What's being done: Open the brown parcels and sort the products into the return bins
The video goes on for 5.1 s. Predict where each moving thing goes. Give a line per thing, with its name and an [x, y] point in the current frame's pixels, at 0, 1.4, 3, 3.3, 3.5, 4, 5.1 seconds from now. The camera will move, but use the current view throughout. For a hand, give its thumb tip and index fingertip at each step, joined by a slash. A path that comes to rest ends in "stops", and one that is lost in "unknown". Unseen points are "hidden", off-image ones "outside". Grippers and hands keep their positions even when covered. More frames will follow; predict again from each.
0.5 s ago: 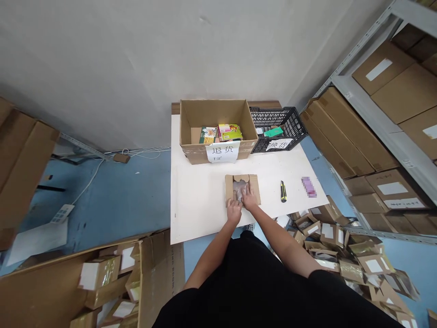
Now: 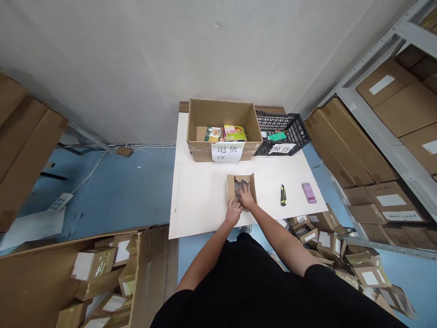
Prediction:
small torn-open brown cardboard box: [241, 190] [226, 189] [200, 188] stops
translucent white wrapping sheet: [240, 189] [235, 174] [232, 195] [237, 191] [239, 197] stops
flat pink product box: hidden hidden [240, 194] [240, 193] [240, 193] [243, 192] [264, 159]
left hand: [238, 208]/[243, 209] [222, 204]/[227, 204] [226, 203]/[224, 205] [242, 198]/[239, 193] [238, 198]/[236, 194] [241, 195]/[241, 193] [289, 167]/[282, 156]
right hand: [240, 198]/[237, 190] [242, 193]/[236, 181] [252, 194]/[256, 187] [258, 196]/[258, 185] [251, 209]/[245, 196] [250, 207]/[245, 196] [289, 168]/[279, 154]

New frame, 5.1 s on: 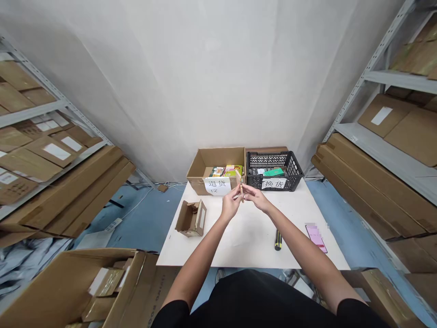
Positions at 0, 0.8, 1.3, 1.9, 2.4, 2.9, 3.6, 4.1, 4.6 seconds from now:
small torn-open brown cardboard box: [191, 218] [191, 218] [191, 218] [191, 218] [191, 218] [193, 221] [204, 223] [292, 216] outside
translucent white wrapping sheet: [239, 233] [239, 233] [239, 233] [239, 233] [234, 226] [200, 209] [208, 220] [291, 215] outside
flat pink product box: [242, 191] [239, 183] [234, 172] stops
left hand: [246, 196]/[243, 187] [245, 193]/[242, 183] [224, 172]/[223, 168] [220, 224]/[219, 218] [234, 233]/[237, 233] [191, 230]/[191, 225] [195, 240]/[198, 230] [279, 231]/[285, 230] outside
right hand: [243, 197]/[239, 185] [245, 188]/[241, 182] [235, 172]/[237, 167] [252, 218]/[255, 214] [234, 226]/[235, 224] [200, 204]/[203, 202] [209, 243]/[208, 235] [300, 244]/[296, 237] outside

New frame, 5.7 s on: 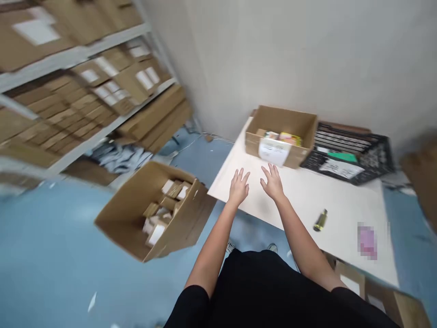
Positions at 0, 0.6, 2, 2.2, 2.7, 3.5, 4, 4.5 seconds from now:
taped brown parcel with white label: hidden hidden [168, 232] [166, 229] [158, 190] [270, 187] [276, 186] [278, 187]
black and yellow utility knife: [320, 220] [320, 220] [320, 220] [320, 220] [320, 220] [320, 220] [320, 220] [316, 212]
left hand: [247, 185]/[250, 172] [156, 215]/[151, 206] [166, 238]/[164, 234] [165, 232]/[162, 228] [157, 197]/[153, 191] [263, 194]/[264, 186] [270, 194]/[274, 179] [271, 192]/[275, 179]
right hand: [262, 179]/[261, 167] [168, 195]/[159, 188] [171, 228]/[169, 224] [171, 222]/[169, 219] [169, 190]/[164, 185] [276, 200]/[273, 195] [276, 197]/[281, 192] [318, 212]/[324, 210]

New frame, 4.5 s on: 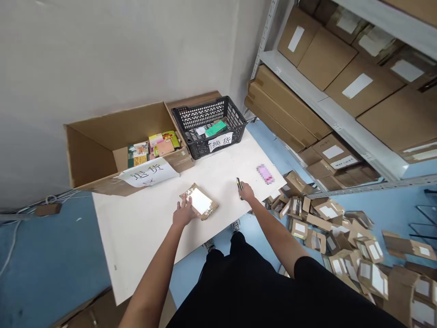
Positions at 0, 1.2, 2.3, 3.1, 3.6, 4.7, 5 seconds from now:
taped brown parcel with white label: [199, 201] [203, 200] [209, 200] stops
black and yellow utility knife: [240, 188] hidden [223, 184] [225, 195] [230, 197] [224, 182] [226, 180]
left hand: [198, 213]/[191, 197] [205, 212]/[193, 195] [211, 211]/[210, 200] [215, 209]/[211, 199] [207, 204]/[206, 195] [217, 208]/[209, 196] [219, 208]/[211, 197]
right hand: [240, 189]/[242, 182] [211, 214]/[206, 201] [221, 190]/[224, 179] [231, 205]/[225, 195] [224, 202]/[233, 191] [221, 193]/[225, 177] [223, 188]/[227, 175]

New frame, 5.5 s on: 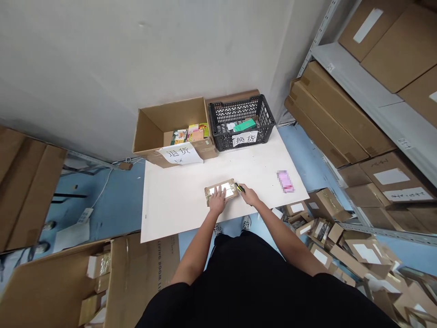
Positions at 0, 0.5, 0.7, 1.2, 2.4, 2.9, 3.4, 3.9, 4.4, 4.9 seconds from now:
taped brown parcel with white label: [221, 191] [221, 191] [221, 192] [223, 191] [215, 194] [207, 193] [206, 192] [196, 190] [196, 198] [197, 198]
black and yellow utility knife: [240, 189] [237, 186] [237, 189] [243, 198] [225, 178] [223, 189] [218, 195] [217, 183] [222, 189] [214, 197]
left hand: [227, 199]/[226, 188] [227, 198]/[226, 187] [227, 197]/[226, 187] [226, 193]/[224, 184] [207, 193]/[206, 198] [204, 210]/[208, 197] [201, 211]/[201, 203] [195, 205]/[198, 198] [199, 197]/[202, 194] [201, 197]/[203, 187]
right hand: [242, 192]/[239, 184] [237, 193]/[236, 185] [238, 197]/[236, 187] [243, 203]/[244, 193] [218, 183]/[223, 174] [213, 196]/[224, 186] [209, 203]/[219, 191] [208, 190]/[217, 181] [211, 194]/[223, 187] [213, 201]/[216, 192]

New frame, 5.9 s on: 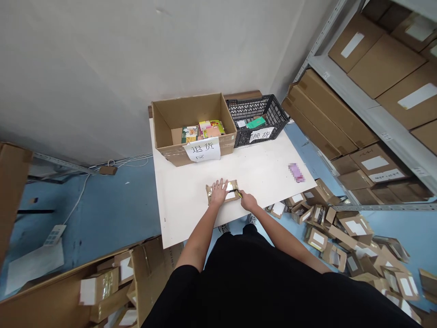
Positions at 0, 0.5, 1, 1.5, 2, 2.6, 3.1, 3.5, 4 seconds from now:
taped brown parcel with white label: [223, 191] [237, 192] [219, 194] [226, 190] [226, 190] [228, 188] [234, 184] [245, 185] [246, 184]
black and yellow utility knife: [240, 193] [251, 188] [236, 194] [236, 191] [228, 181] [241, 184] [253, 187] [257, 172] [265, 181]
left hand: [228, 192]/[228, 181] [238, 196]/[234, 187] [215, 196]/[208, 190] [220, 197]/[214, 191] [230, 200]/[224, 183] [229, 199]/[224, 183] [240, 193]/[229, 184] [248, 193]/[245, 190] [248, 193]/[247, 191]
right hand: [241, 200]/[239, 192] [242, 190]/[246, 190] [234, 186]/[234, 190] [233, 184]/[233, 187] [228, 186]/[227, 178] [231, 203]/[232, 196] [249, 191]/[252, 182] [252, 179]/[256, 169] [264, 181]/[261, 177]

